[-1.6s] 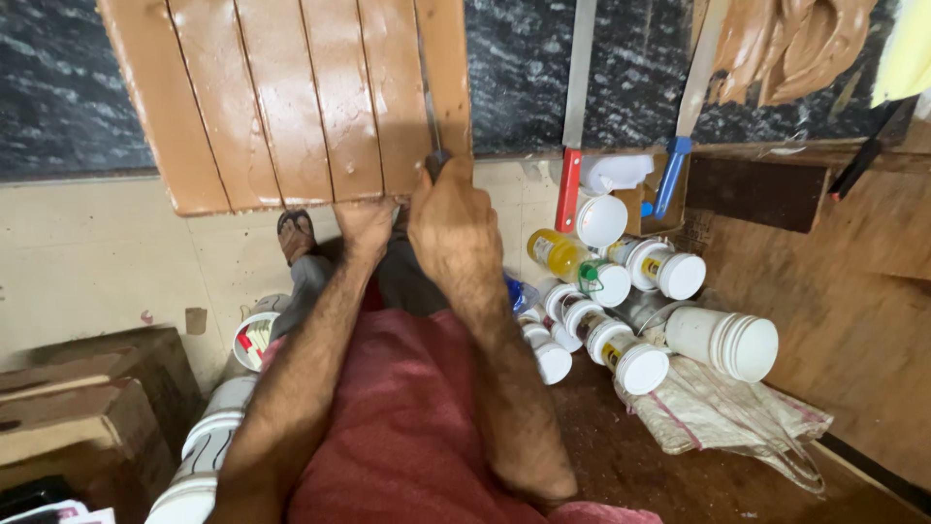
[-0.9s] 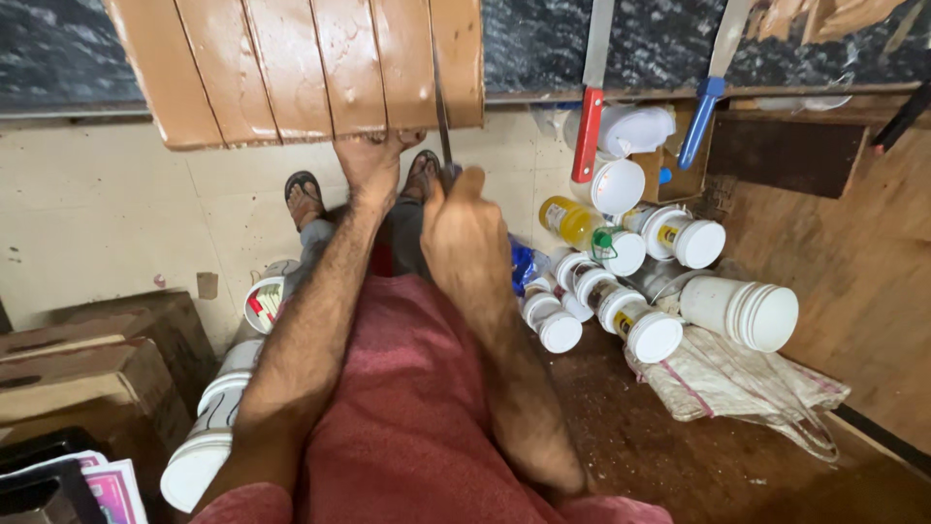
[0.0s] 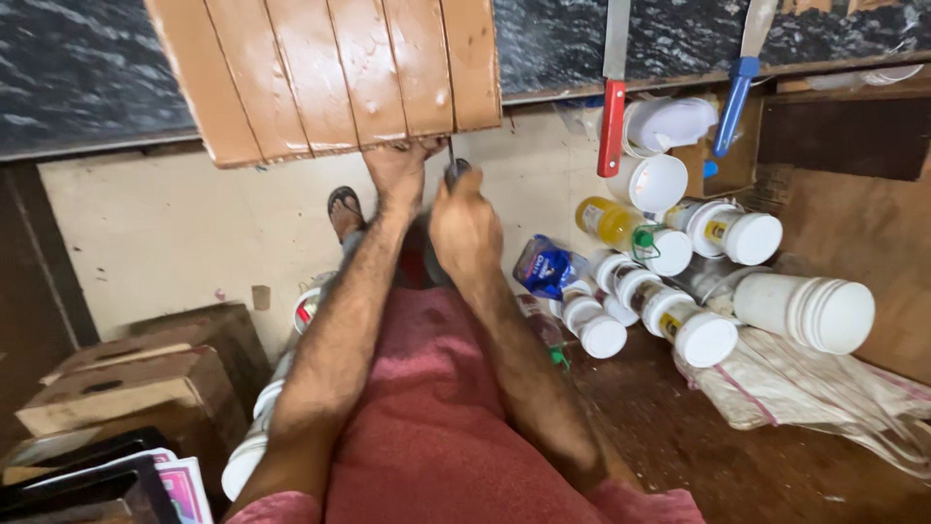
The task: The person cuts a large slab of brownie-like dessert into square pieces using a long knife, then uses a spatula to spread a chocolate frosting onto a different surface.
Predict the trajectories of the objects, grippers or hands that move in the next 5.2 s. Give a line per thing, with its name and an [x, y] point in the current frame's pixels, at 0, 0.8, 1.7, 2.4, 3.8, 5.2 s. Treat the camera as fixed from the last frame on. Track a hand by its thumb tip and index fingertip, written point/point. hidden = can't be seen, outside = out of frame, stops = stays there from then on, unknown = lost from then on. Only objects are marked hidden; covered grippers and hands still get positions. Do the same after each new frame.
chocolate-frosted cake slab: [335, 65] outside outside outside stops
long dark-handled knife: [449, 138] [620, 209] [594, 59] outside [619, 259] [226, 197]
left hand: [422, 126]/[410, 114] [361, 203]/[368, 165] [324, 227]/[293, 185] [299, 213]/[286, 191] outside outside
right hand: [439, 190]/[463, 192] [563, 312]/[567, 317] [594, 164]/[601, 162] [590, 164]/[605, 155] [483, 332]/[507, 339] [363, 323]/[372, 274]

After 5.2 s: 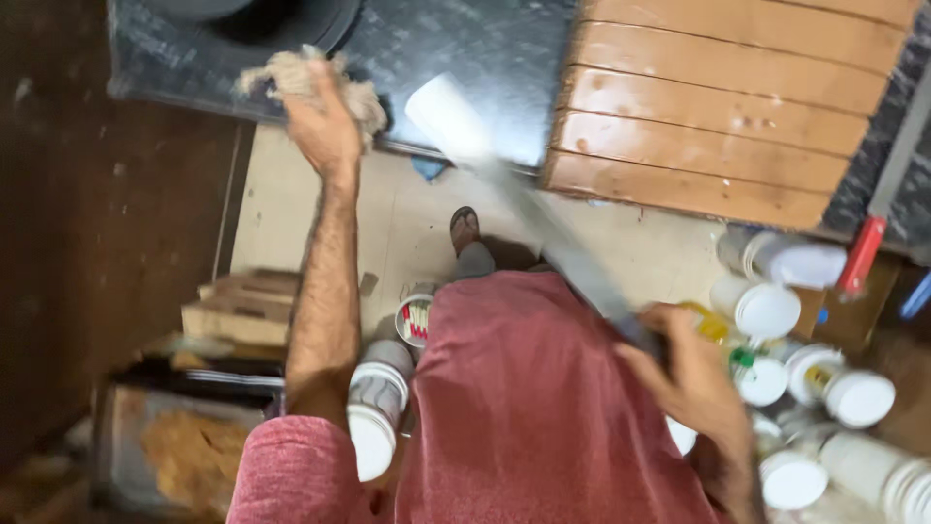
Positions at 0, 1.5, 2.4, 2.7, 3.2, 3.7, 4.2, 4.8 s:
chocolate-frosted cake slab: [720, 95] [720, 95] [715, 107] [717, 121] [690, 142] [686, 150] [679, 148] [671, 155]
long dark-handled knife: [545, 226] outside outside [904, 209] [782, 181] [774, 183] [780, 184] [711, 172]
beige stringy rag: [313, 90] [378, 60] [367, 55] stops
left hand: [318, 61]/[289, 60] outside [619, 230]/[617, 185] [625, 236]/[619, 186] [635, 234]/[627, 194] [632, 232]/[623, 192] [623, 228]/[619, 194] [609, 225]/[610, 199]
right hand: [624, 350]/[649, 317] [873, 400]/[863, 397] [902, 340]/[891, 329] [822, 302]/[816, 299] [735, 257]/[750, 256] [731, 253]/[746, 252] [731, 254]/[748, 252] [674, 237]/[690, 239]

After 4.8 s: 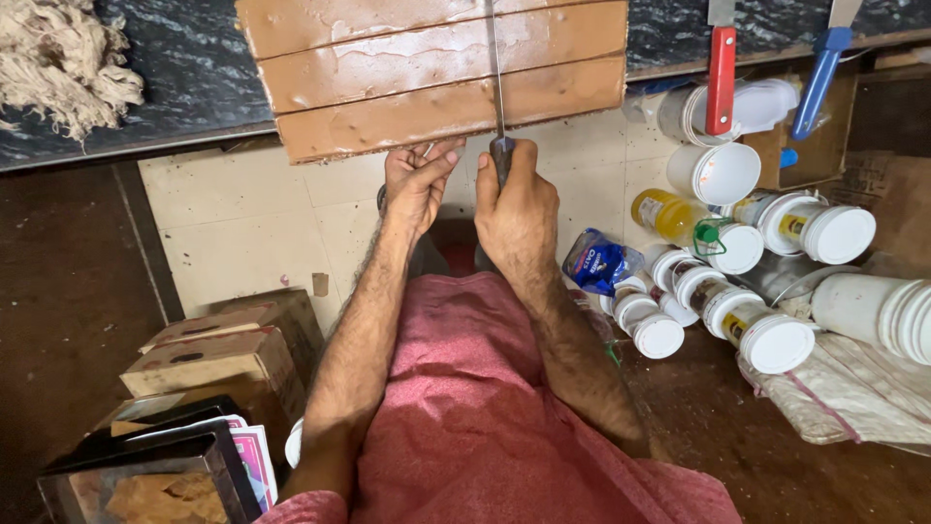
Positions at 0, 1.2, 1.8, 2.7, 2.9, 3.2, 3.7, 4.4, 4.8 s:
chocolate-frosted cake slab: [439, 55] [463, 55] [462, 42] outside outside outside outside stops
long dark-handled knife: [495, 61] [439, 66] [378, 66] outside outside outside outside outside outside
left hand: [452, 160]/[445, 129] [426, 167]/[418, 134] [392, 163]/[389, 140] [407, 158]/[398, 141] [409, 158]/[400, 140] [412, 159]/[398, 137] stops
right hand: [484, 159]/[506, 154] [436, 168]/[459, 156] [385, 179]/[405, 168] [322, 77]/[355, 94] [319, 61]/[358, 84] [318, 47]/[361, 68] [317, 48]/[361, 69] [325, 43]/[366, 66] [316, 41]/[360, 62]

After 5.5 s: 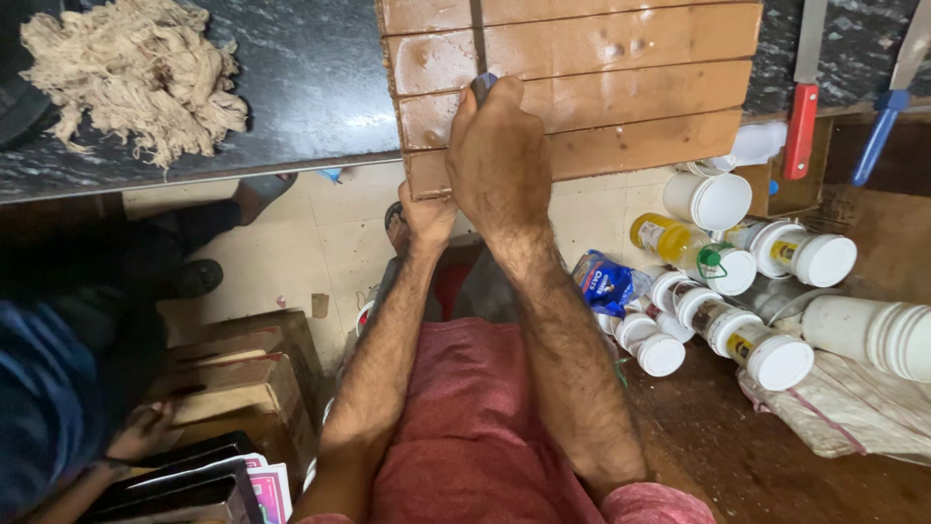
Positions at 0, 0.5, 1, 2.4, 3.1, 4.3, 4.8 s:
chocolate-frosted cake slab: [570, 61] [568, 69] [559, 100] [556, 125] [565, 95] [542, 40] [540, 42]
long dark-handled knife: [479, 32] [479, 60] [480, 129] [471, 175] [543, 314] outside outside
left hand: [468, 185]/[453, 162] [467, 175]/[452, 158] [464, 168]/[455, 155] [464, 173]/[453, 160] [490, 171]/[476, 147] [509, 182]/[487, 155] [504, 180]/[478, 153]
right hand: [464, 95]/[488, 111] [466, 126]/[490, 141] [471, 214]/[502, 212] [463, 237]/[489, 239] [559, 431]/[576, 429] [542, 91]/[566, 108] [540, 85]/[559, 107]

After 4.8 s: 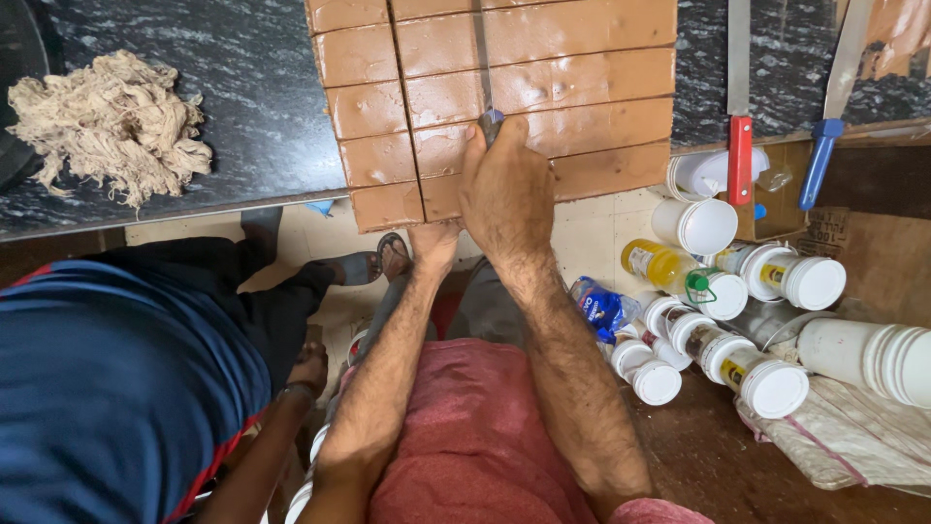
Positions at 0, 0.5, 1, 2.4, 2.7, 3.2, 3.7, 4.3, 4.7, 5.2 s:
chocolate-frosted cake slab: [498, 84] [498, 85] [496, 86] [499, 127] [493, 137] [501, 141] [492, 159] [488, 81] [482, 84] [472, 88]
long dark-handled knife: [483, 49] [480, 49] [481, 54] [491, 191] [486, 201] [487, 194] [507, 294] [617, 108] [564, 50] [598, 44]
left hand: [470, 213]/[446, 188] [471, 213]/[449, 188] [476, 215]/[460, 194] [474, 197]/[463, 185] [472, 197]/[451, 177] [470, 194]/[450, 170] [464, 191]/[444, 174] [503, 205]/[493, 190] [516, 203]/[501, 178] [509, 198]/[496, 187]
right hand: [470, 129]/[494, 147] [468, 128]/[495, 143] [469, 123]/[498, 133] [487, 272]/[516, 271] [483, 271]/[506, 265] [479, 252]/[503, 252] [525, 408]/[547, 403] [589, 223]/[605, 216] [547, 133]/[565, 146] [574, 123]/[588, 137]

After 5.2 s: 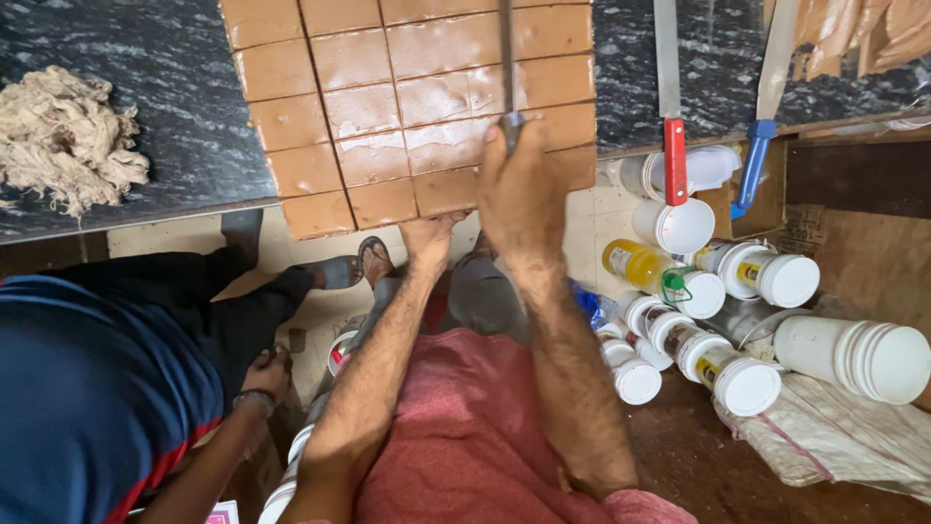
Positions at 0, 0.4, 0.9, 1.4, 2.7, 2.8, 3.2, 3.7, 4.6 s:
chocolate-frosted cake slab: [419, 95] [411, 89] [418, 86] [429, 94] [415, 117] [418, 125] [422, 128] [418, 137] [428, 132]
long dark-handled knife: [508, 51] [537, 42] [481, 40] [474, 47] [466, 115] [471, 139] [476, 152] [476, 198] [498, 282]
right hand: [489, 130]/[509, 144] [526, 121]/[547, 133] [470, 112]/[494, 123] [463, 107]/[489, 117] [463, 202]/[494, 201] [466, 233]/[499, 230] [469, 233]/[500, 236] [477, 268]/[503, 268] [501, 360]/[521, 357]

